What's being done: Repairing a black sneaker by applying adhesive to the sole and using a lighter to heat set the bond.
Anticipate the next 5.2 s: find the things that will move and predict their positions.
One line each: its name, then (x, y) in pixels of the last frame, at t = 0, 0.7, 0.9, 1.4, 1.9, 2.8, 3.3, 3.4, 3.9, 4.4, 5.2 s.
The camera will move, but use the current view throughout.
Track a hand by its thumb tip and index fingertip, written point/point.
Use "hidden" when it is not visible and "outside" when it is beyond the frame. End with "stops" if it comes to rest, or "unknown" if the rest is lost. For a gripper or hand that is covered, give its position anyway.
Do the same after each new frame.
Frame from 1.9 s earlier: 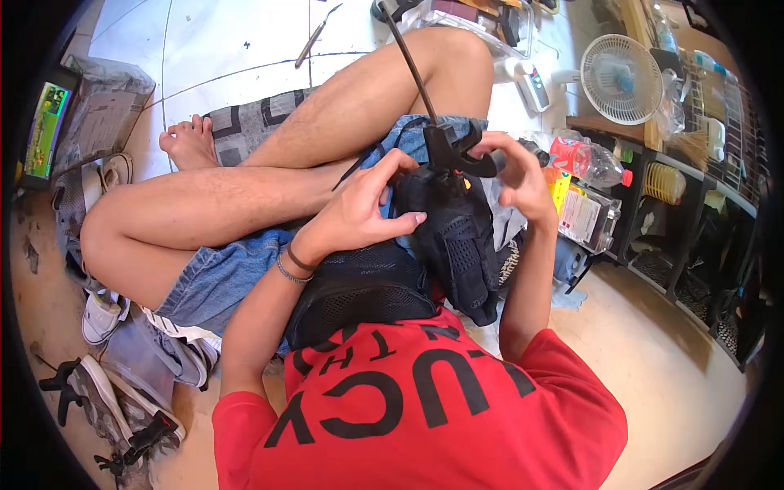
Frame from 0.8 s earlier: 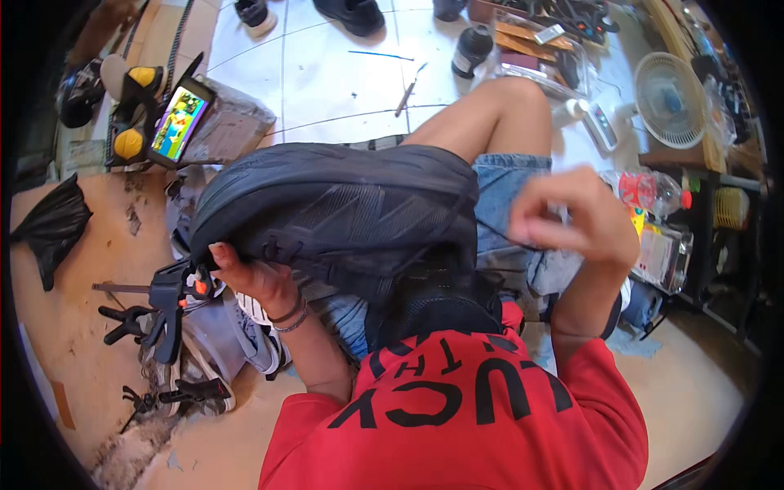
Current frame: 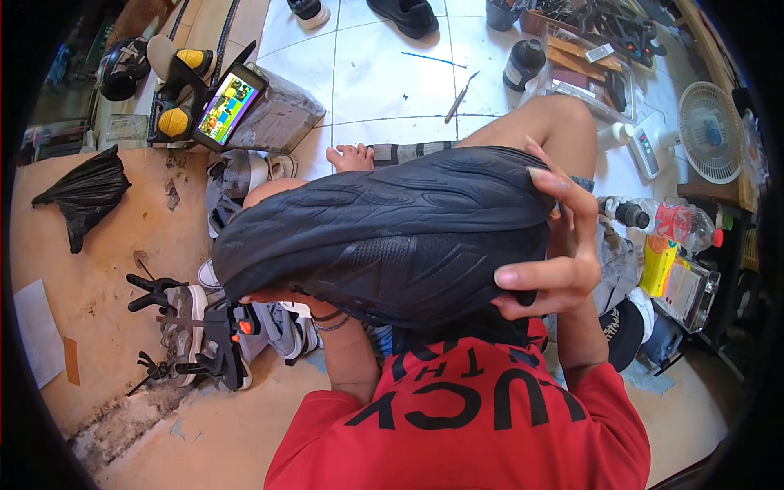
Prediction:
black sneaker: (392, 235) (319, 155) (270, 138) (296, 124) (340, 182) (427, 113) (305, 68) (302, 73) (280, 58) (273, 50) (255, 46)
black and orange bar clamp: (225, 333) (218, 253) (219, 258) (212, 252) (155, 291) (281, 6) (218, 49) (223, 54) (221, 39) hidden hidden
left hand: (254, 243)/(273, 191) (245, 226)/(258, 191) (258, 222)/(270, 194) (255, 217)/(269, 188) (298, 198)/(293, 188) (412, 33)/(390, 20) (393, 102)/(371, 78) (393, 108)/(375, 83) (380, 116)/(374, 90) (368, 111)/(370, 89) (218, 158)/(178, 157)
right hand: (489, 284)/(501, 268) (445, 474)/(414, 465) outside outside (540, 462)/(513, 469) (524, 193)/(538, 176) (380, 87)/(390, 74) (365, 93)/(372, 78) (322, 86)/(326, 75) (305, 83)/(307, 68) (325, 82)/(308, 65)

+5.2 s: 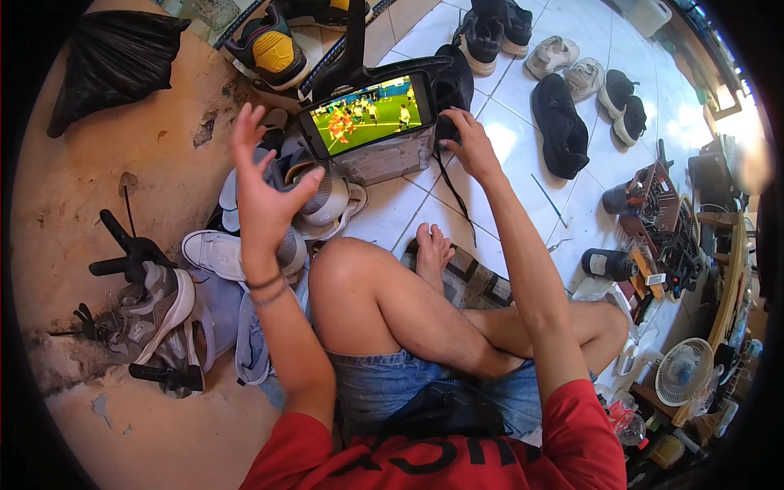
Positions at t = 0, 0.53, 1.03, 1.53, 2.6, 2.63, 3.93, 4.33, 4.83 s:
smartphone: (366, 115) (364, 117) (374, 136) (389, 139) (395, 151) stops
gray block with black shoe anvil: (386, 156) (385, 156) (395, 173) (401, 178) (410, 197) stops
left hand: (314, 168)/(258, 117) (355, 172)/(347, 135) (355, 182)/(353, 133) (361, 180)/(362, 130) (388, 201)/(389, 186) (409, 219)/(410, 205) (517, 249)/(537, 243) (518, 251)/(538, 250) (517, 252)/(539, 251)
right hand: (446, 141)/(446, 112) (444, 142)/(442, 113) (430, 113)/(429, 87) (443, 108)/(443, 89) (496, 189)/(508, 228) (491, 190)/(503, 227) (525, 227)/(522, 228) (520, 232)/(518, 233) (517, 234)/(516, 236)

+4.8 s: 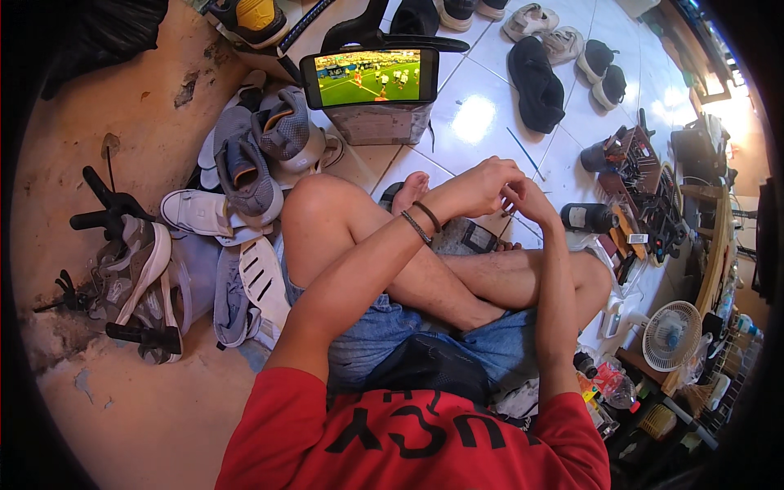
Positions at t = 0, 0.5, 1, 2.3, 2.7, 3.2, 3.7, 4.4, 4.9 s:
left hand: (495, 197)/(518, 196) (495, 198)/(519, 197) (497, 199)/(520, 198) (510, 208)/(522, 198) (500, 198)/(522, 199) (495, 198)/(521, 201) (501, 193)/(520, 194) (508, 192)/(521, 188) (510, 188)/(525, 183)
right hand: (496, 185)/(495, 188) (496, 185)/(495, 190) (497, 185)/(496, 189) (502, 188)/(497, 189) (497, 183)/(495, 188) (497, 184)/(495, 188) (496, 184)/(496, 185) (505, 174)/(498, 170) (510, 175)/(507, 173)

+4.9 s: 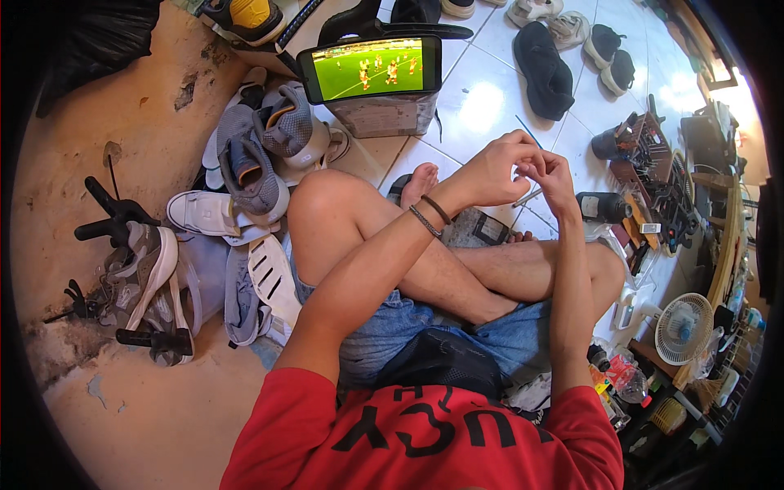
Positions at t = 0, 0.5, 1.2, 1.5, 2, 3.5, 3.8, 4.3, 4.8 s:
black sneaker: (543, 71) (543, 71) (543, 71) (543, 71) (543, 71) (582, 233) (510, 292) (440, 334) (448, 313)
left hand: (522, 178)/(537, 173) (527, 177)/(537, 169) (527, 168)/(537, 162) (527, 165)/(540, 156) (527, 167)/(540, 161) (516, 124)/(512, 102) (519, 188)/(515, 157) (443, 283)/(473, 230) (430, 242)/(447, 198)
right hand: (521, 164)/(518, 163) (520, 174)/(516, 174) (523, 166)/(514, 157) (531, 168)/(521, 168) (530, 161)/(524, 160) (559, 290)/(578, 277) (495, 344)/(507, 331) (548, 352)/(549, 372) (583, 307)/(560, 344)

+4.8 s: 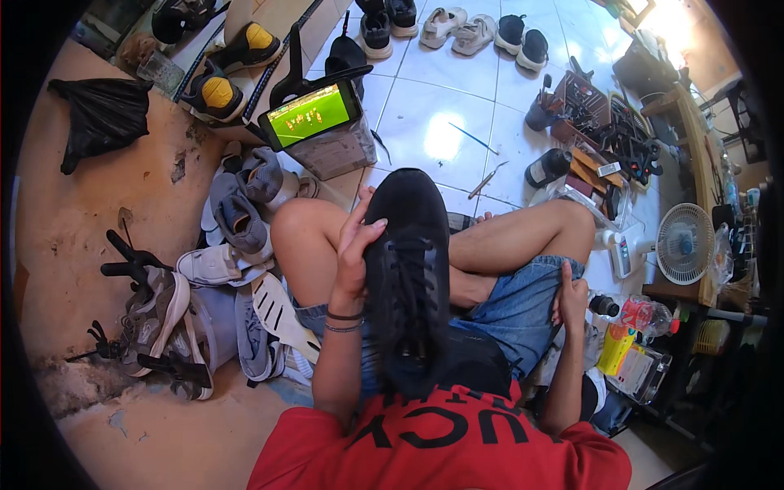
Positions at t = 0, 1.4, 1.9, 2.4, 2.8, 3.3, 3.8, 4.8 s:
black sneaker: (408, 276) (514, 327) (479, 287) (464, 263) (460, 267) (461, 266) (465, 269) (457, 266)
left hand: (381, 226)/(388, 193) (476, 298)/(464, 261) (420, 238)/(409, 220) (400, 218)/(391, 209) (411, 222)/(400, 211) (413, 222)/(400, 209) (418, 225)/(403, 211) (420, 226)/(404, 211)
right hand: (566, 260)/(559, 305) (502, 295)/(480, 270) (534, 263)/(523, 238) (486, 282)/(489, 260) (476, 278)/(479, 265) (492, 253)/(492, 243) (682, 243)/(679, 217) (511, 273)/(498, 265)

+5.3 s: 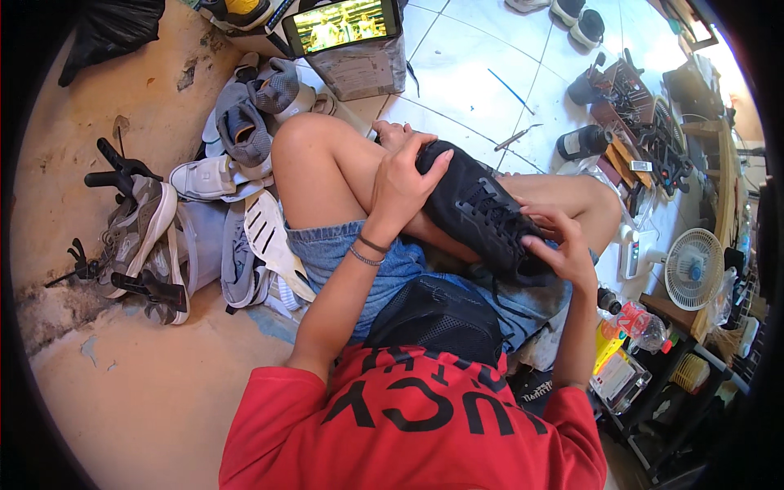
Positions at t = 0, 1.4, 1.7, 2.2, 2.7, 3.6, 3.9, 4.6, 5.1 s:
black sneaker: (484, 214) (486, 205) (483, 198) (483, 209) (482, 210) (507, 221) (506, 203) (504, 198) (460, 175)
left hand: (448, 155)/(433, 136) (468, 242)/(479, 221) (465, 250)/(476, 228) (341, 285)/(342, 270) (454, 246)/(441, 231) (495, 246)/(494, 215) (474, 239)/(478, 191) (480, 236)/(480, 171) (413, 198)/(434, 168)
right hand: (533, 238)/(531, 218) (502, 243)/(503, 230) (489, 260)/(502, 250) (640, 342)/(623, 334) (482, 231)/(503, 219) (530, 263)/(536, 264) (533, 273)/(543, 272) (625, 228)/(600, 227) (567, 288)/(574, 265)

